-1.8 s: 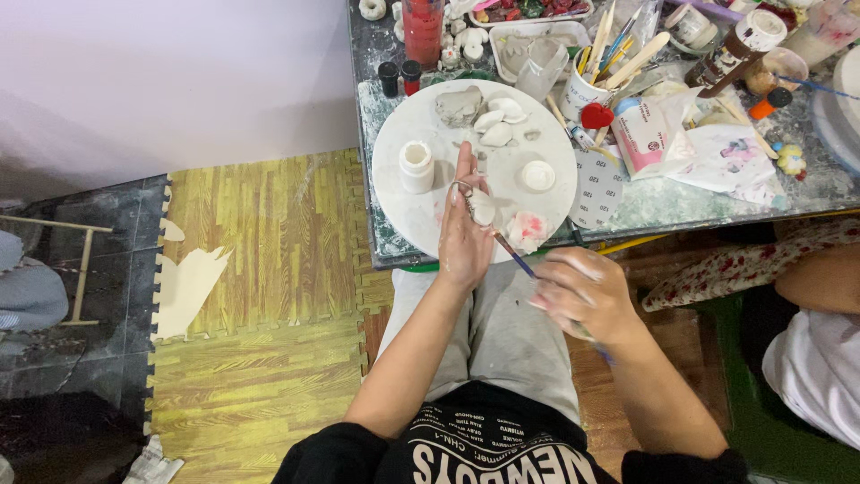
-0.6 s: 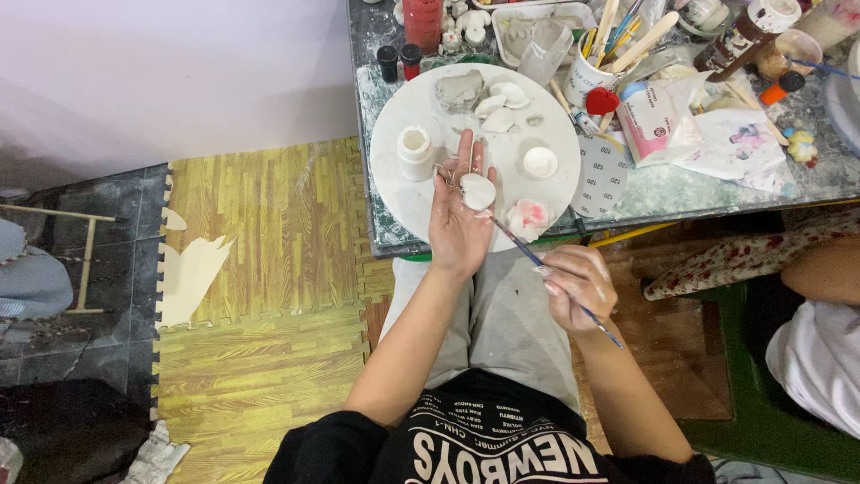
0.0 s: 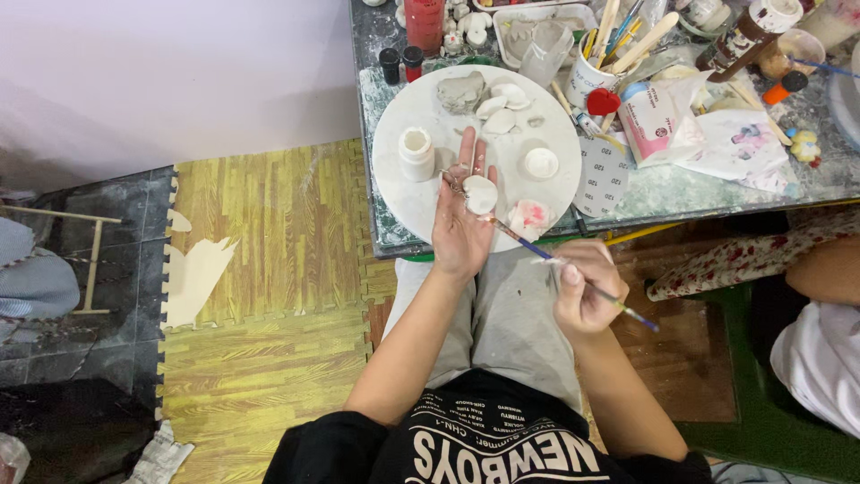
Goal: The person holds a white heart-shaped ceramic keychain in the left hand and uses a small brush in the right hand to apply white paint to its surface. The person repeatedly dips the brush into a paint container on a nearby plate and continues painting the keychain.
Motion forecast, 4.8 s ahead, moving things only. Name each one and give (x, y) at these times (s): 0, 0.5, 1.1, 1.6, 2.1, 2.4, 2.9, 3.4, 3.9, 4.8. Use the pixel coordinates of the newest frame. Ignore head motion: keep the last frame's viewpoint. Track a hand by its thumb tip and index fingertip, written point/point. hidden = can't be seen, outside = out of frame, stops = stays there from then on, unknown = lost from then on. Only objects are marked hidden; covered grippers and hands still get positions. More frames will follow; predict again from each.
white heart-shaped keychain: (480, 195) (482, 197) (484, 197) (485, 198) (482, 196) (479, 194) (478, 194) (476, 194) (478, 198) (474, 211)
thin blue-handled paintbrush: (567, 269) (551, 280) (552, 258) (559, 263) (563, 277) (523, 274) (523, 276) (556, 267) (579, 256) (593, 268)
left hand: (442, 180)/(465, 171) (441, 180)/(469, 173) (442, 177)/(469, 178) (442, 175)/(469, 178) (448, 180)/(476, 175) (447, 183)/(479, 177) (444, 181)/(468, 166) (433, 179)/(449, 163) (429, 174)/(438, 151) (424, 184)/(431, 168)
right hand: (561, 262)/(558, 263) (539, 266)/(544, 270) (549, 249)/(545, 252) (554, 250)/(549, 255) (551, 267)/(551, 268) (514, 277)/(523, 274) (513, 280)/(524, 275) (555, 265)/(552, 262) (581, 257)/(596, 252) (576, 265)/(598, 261)

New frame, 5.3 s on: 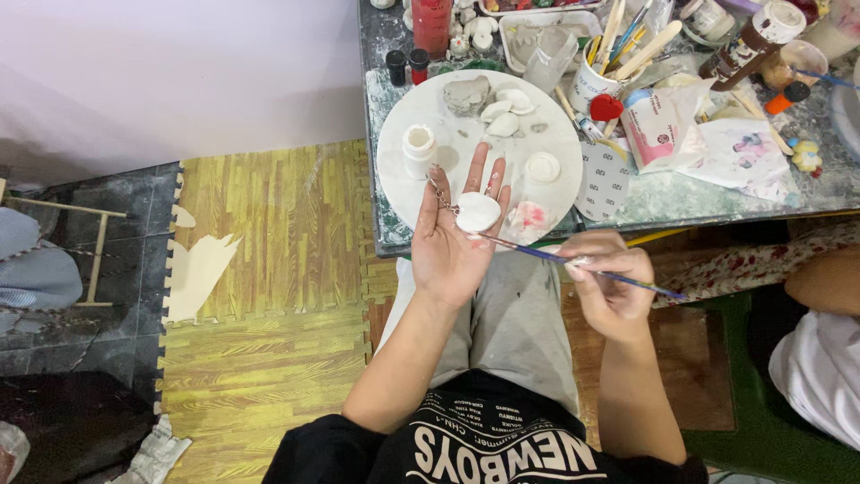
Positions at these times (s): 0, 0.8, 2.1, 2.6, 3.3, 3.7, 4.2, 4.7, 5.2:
white heart-shaped keychain: (477, 212) (475, 210) (487, 224) (494, 235) (500, 235) (500, 236) (505, 245) (506, 250) (507, 239)
thin blue-handled paintbrush: (575, 265) (580, 260) (627, 232) (668, 249) (573, 308) (587, 319) (638, 291) (647, 179) (667, 201)
left hand: (426, 184)/(432, 167) (424, 184)/(430, 171) (436, 193)/(447, 188) (443, 193)/(463, 200) (469, 207)/(510, 177) (469, 206)/(511, 177) (480, 216)/(525, 195) (488, 230)/(539, 213) (483, 226)/(532, 202)
right hand: (571, 267)/(593, 264) (574, 261)/(597, 258) (633, 220)/(643, 228) (682, 236)/(686, 245) (551, 289)/(580, 299) (561, 290)/(583, 302) (637, 271)/(640, 275) (614, 165)/(638, 191) (619, 178)/(641, 193)

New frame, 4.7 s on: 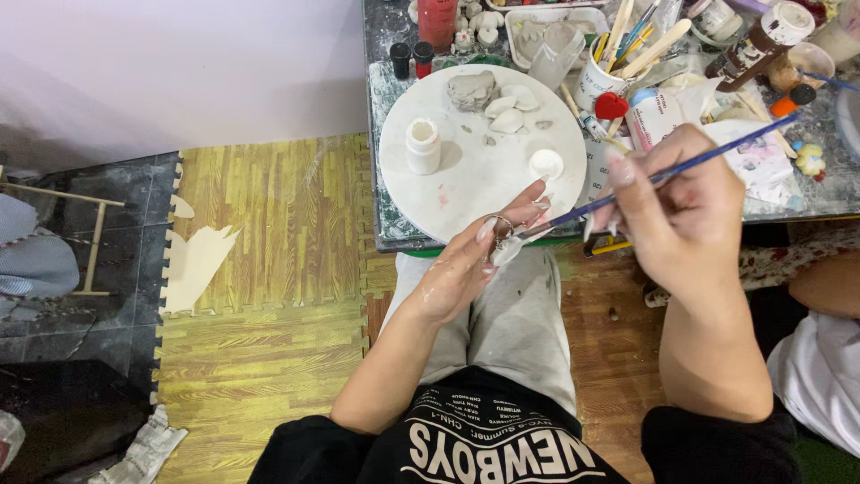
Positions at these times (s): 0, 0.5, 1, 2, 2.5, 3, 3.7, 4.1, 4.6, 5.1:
white heart-shaped keychain: (507, 247) (508, 237) (504, 228) (489, 220) (479, 215) (485, 210) (483, 214) (485, 220) (489, 230) (491, 235)
thin blue-handled paintbrush: (652, 179) (671, 202) (648, 333) (571, 337) (537, 328) (590, 311) (634, 272) (655, 241) (673, 213) (620, 199)
left hand: (490, 227)/(541, 211) (485, 222)/(534, 200) (488, 213)/(518, 175) (467, 202)/(479, 156) (432, 201)/(444, 154) (423, 194)/(436, 145) (420, 196)/(435, 150) (424, 192)/(445, 146) (435, 196)/(474, 160) (440, 199)/(481, 165)
right hand: (619, 164)/(641, 191) (623, 177)/(645, 193) (614, 311)/(620, 306) (531, 327)/(567, 315) (508, 321)/(539, 318) (564, 320)/(576, 296) (619, 275)/(629, 265) (636, 237)/(652, 234) (696, 201)/(689, 217) (633, 178)/(627, 202)

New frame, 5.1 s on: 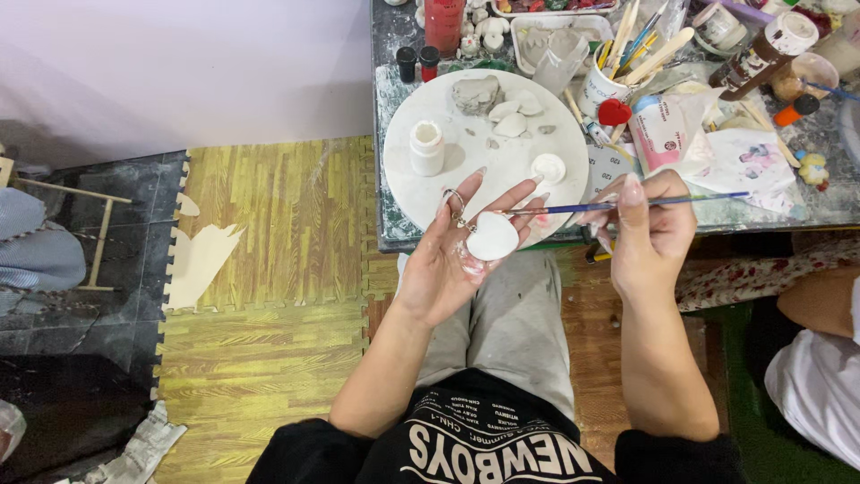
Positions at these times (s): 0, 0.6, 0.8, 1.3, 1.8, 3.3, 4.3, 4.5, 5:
white heart-shaped keychain: (492, 237) (496, 237) (491, 233) (487, 233) (488, 229) (481, 193) (484, 193) (487, 194) (494, 195)
thin blue-handled paintbrush: (621, 204) (645, 231) (628, 236) (634, 297) (624, 300) (609, 186) (606, 186) (632, 161) (481, 101)
left hand: (442, 200)/(484, 168) (443, 196)/(493, 172) (444, 195)/(485, 169) (438, 193)/(474, 160) (438, 188)/(470, 152) (459, 152)/(493, 138) (465, 153)/(498, 139) (470, 152)/(503, 139) (477, 151)/(507, 144)
right hand: (634, 183)/(628, 208) (662, 215)/(659, 224) (641, 218)/(634, 233) (654, 289)/(653, 291) (651, 286)/(640, 296) (599, 176)/(603, 182) (594, 174)/(597, 184) (621, 147)/(621, 158) (457, 99)/(473, 108)

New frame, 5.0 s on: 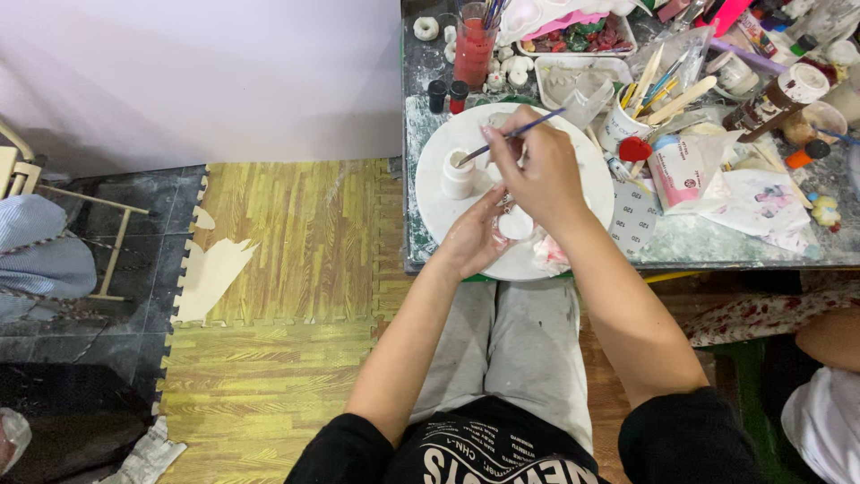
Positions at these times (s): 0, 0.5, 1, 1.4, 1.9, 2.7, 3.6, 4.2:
thin blue-handled paintbrush: (511, 134) (580, 135) (546, 126) (617, 219) (607, 277) (569, 303) (584, 294) (579, 274)
right hand: (488, 132)/(503, 140) (559, 116)/(571, 133) (527, 114)/(537, 126) (661, 199)/(648, 219) (603, 257)/(606, 264) (551, 280)/(561, 292) (569, 268)/(573, 281) (567, 256)/(572, 267)

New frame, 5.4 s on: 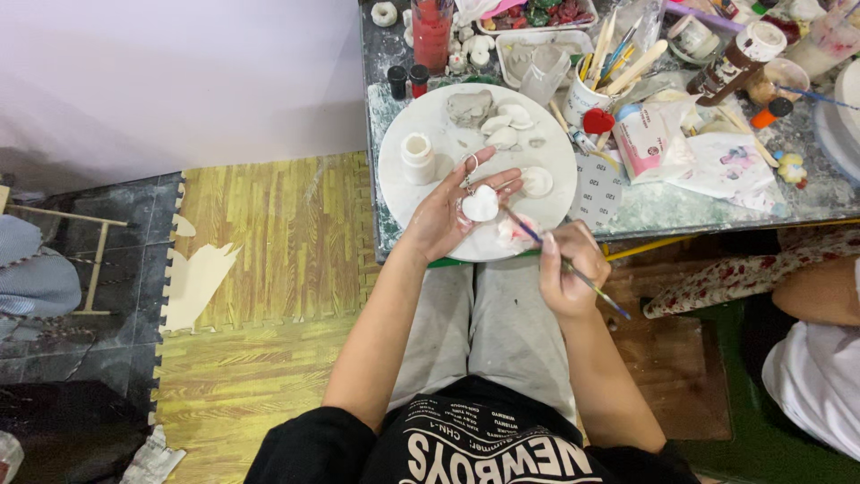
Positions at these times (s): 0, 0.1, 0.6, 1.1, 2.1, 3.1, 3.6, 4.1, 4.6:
thin blue-handled paintbrush: (562, 258) (550, 244) (550, 241) (539, 244) (542, 275) (564, 264) (560, 259) (562, 254) (549, 257)
right hand: (546, 234)/(552, 247) (539, 229)/(544, 241) (533, 224)/(541, 233) (523, 226)/(531, 235) (529, 244)/(535, 267) (544, 232)/(551, 250) (543, 233)/(550, 248) (545, 233)/(550, 246) (529, 233)/(530, 240)

